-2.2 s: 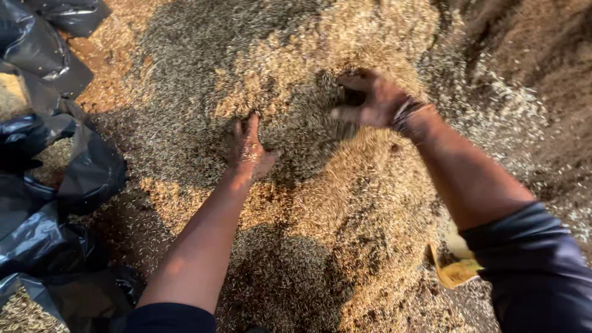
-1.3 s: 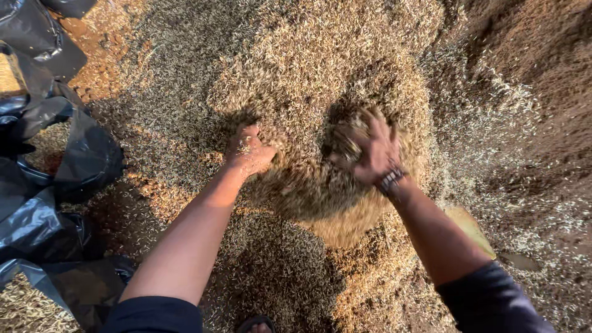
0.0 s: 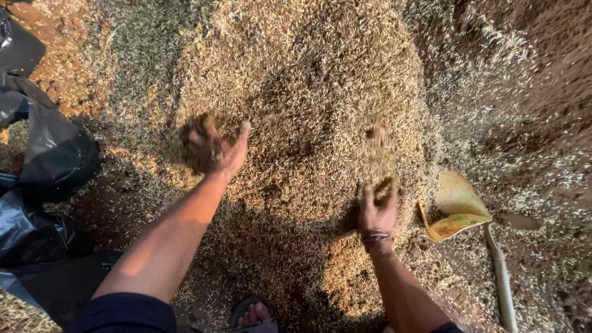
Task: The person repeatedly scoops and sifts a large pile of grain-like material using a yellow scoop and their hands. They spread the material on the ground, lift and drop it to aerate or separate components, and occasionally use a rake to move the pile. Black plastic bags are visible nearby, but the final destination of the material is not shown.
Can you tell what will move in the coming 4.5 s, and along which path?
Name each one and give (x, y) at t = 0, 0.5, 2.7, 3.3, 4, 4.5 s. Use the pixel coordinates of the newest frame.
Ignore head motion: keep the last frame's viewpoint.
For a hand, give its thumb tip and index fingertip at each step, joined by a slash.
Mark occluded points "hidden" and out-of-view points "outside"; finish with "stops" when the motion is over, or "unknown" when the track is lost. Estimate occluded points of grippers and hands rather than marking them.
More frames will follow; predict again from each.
pile of grain husks: (305, 111) (307, 117) (302, 110) (322, 111) (317, 124) (300, 96)
left hand: (253, 129)/(206, 120) (300, 123)/(279, 125) (241, 120)/(203, 102) (201, 97)/(206, 105) (120, 157)/(120, 161) (130, 151)/(107, 153)
right hand: (371, 182)/(398, 178) (381, 156)/(370, 154) (371, 60)/(402, 12) (241, 230)/(236, 206) (296, 86)/(297, 71) (278, 159)/(289, 124)

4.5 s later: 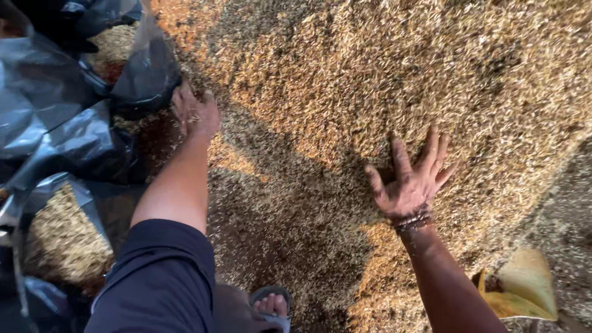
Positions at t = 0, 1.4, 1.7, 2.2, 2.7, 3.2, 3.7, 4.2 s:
pile of grain husks: (416, 102) (426, 96) (439, 97) (441, 111) (416, 112) (410, 113) (425, 133) (402, 137)
left hand: (210, 90)/(187, 82) (275, 126)/(269, 112) (352, 132)/(342, 129) (384, 175)/(409, 166) (201, 115)/(186, 106) (251, 151)/(249, 148) (327, 147)/(336, 143) (248, 173)/(220, 162)
right hand: (367, 164)/(394, 130) (354, 162)/(385, 127) (370, 193)/(407, 163) (352, 225)/(393, 208) (350, 239)/(377, 217) (345, 235)/(371, 216) (311, 253)/(323, 229) (348, 216)/(341, 205)

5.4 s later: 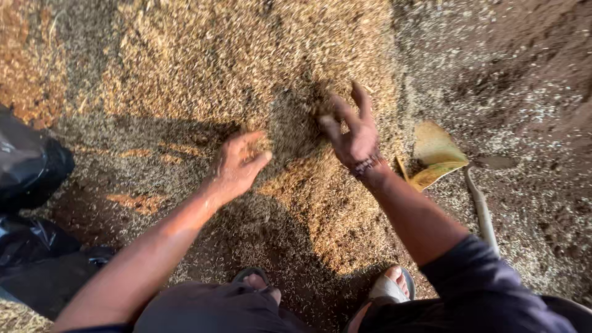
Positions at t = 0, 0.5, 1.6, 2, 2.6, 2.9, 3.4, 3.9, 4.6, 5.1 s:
yellow plastic scoop: (433, 156) (433, 156) (455, 135) (454, 186) (483, 255) (468, 250) stops
pile of grain husks: (268, 83) (266, 74) (251, 110) (251, 110) (251, 110) (252, 124) (247, 129) (246, 125) (251, 131) (258, 141)
left hand: (268, 157)/(259, 138) (310, 144)/(299, 112) (318, 163)/(313, 134) (334, 213)/(321, 187) (282, 230)/(251, 215) (295, 246)/(255, 226) (298, 241)/(287, 236) (298, 200)/(287, 193) (278, 184)/(285, 199) (272, 182)/(271, 195)
right hand: (329, 122)/(332, 100) (345, 163)/(359, 180) (465, 159)/(473, 158) (475, 200)/(482, 199) (464, 208)/(458, 202) (408, 187)/(420, 182) (337, 208)/(340, 201) (328, 195)/(326, 186) (320, 197)/(318, 187) (283, 228)/(289, 208)

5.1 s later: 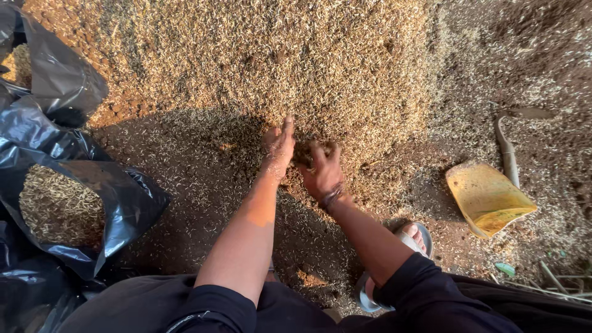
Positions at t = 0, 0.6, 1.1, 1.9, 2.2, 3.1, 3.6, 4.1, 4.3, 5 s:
pile of grain husks: (282, 79) (289, 63) (292, 78) (282, 82) (289, 68) (287, 43) (287, 39) (298, 22) (297, 25) (269, 35)
left hand: (294, 116)/(292, 131) (274, 96)/(233, 86) (282, 77)/(279, 80) (247, 165)/(219, 191) (304, 120)/(298, 134) (317, 130)/(275, 134) (319, 155)/(281, 146) (322, 157)/(275, 141) (324, 157)/(277, 139) (307, 110)/(300, 118)
right hand: (302, 163)/(309, 145) (308, 138)/(303, 130) (299, 192)/(288, 168) (334, 216)/(307, 216) (372, 129)/(359, 116) (401, 136)/(425, 126) (396, 116)/(398, 106) (419, 112)/(423, 116) (407, 124)/(409, 127) (380, 55)/(377, 47)

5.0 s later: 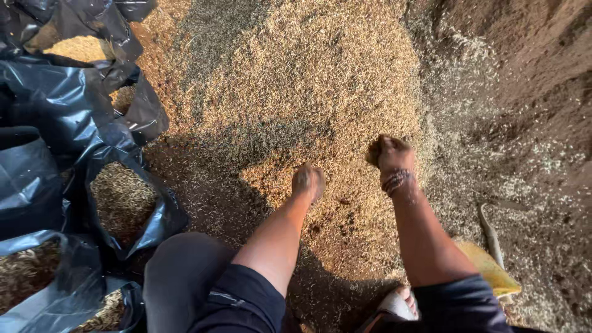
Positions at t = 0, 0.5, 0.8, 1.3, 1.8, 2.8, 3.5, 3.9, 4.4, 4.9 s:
small hoe with wooden handle: (489, 233) (489, 233) (489, 233) (489, 233) (489, 233) (489, 241) (521, 138) (469, 178) (490, 186) (567, 214)
pile of grain husks: (310, 111) (322, 106) (331, 89) (329, 80) (330, 90) (329, 85) stops
left hand: (323, 171)/(316, 176) (317, 131)/(305, 108) (324, 134)/(307, 114) (332, 150)/(326, 120) (330, 142)/(319, 125) (326, 163)/(317, 122) (322, 169)/(317, 126) (318, 167)/(315, 126) (318, 168)/(312, 127) (314, 169)/(309, 126)
right hand: (384, 138)/(383, 134) (339, 150)/(359, 120) (341, 136)/(345, 123) (368, 135)/(365, 125) (392, 142)/(408, 134) (468, 260)/(479, 264) (483, 163)/(492, 159) (438, 189)/(442, 188) (458, 200)/(459, 199) (494, 210)/(497, 213)

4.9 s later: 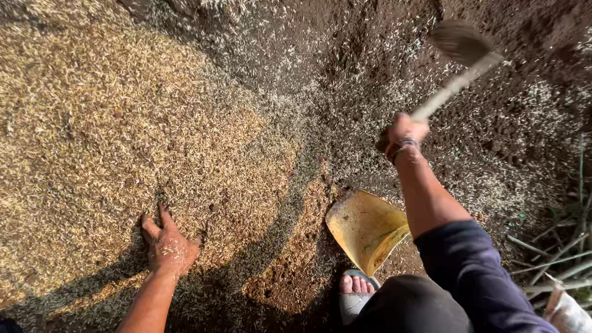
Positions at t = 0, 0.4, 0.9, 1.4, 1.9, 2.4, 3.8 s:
small hoe with wooden handle: (444, 94) (418, 122) (369, 130) (326, 123) (81, 19) (116, 69) (208, 213)
left hand: (201, 240)/(155, 205) (198, 243)/(157, 208) (193, 243)/(164, 210) (193, 245)/(169, 209) (191, 237)/(176, 204) (178, 243)/(180, 199) (175, 295)/(175, 289)
right hand: (390, 127)/(395, 127) (386, 151)/(392, 147) (357, 159)/(362, 153) (339, 153)/(346, 147) (165, 59)/(169, 41) (220, 100)/(220, 84) (262, 283)/(264, 280)

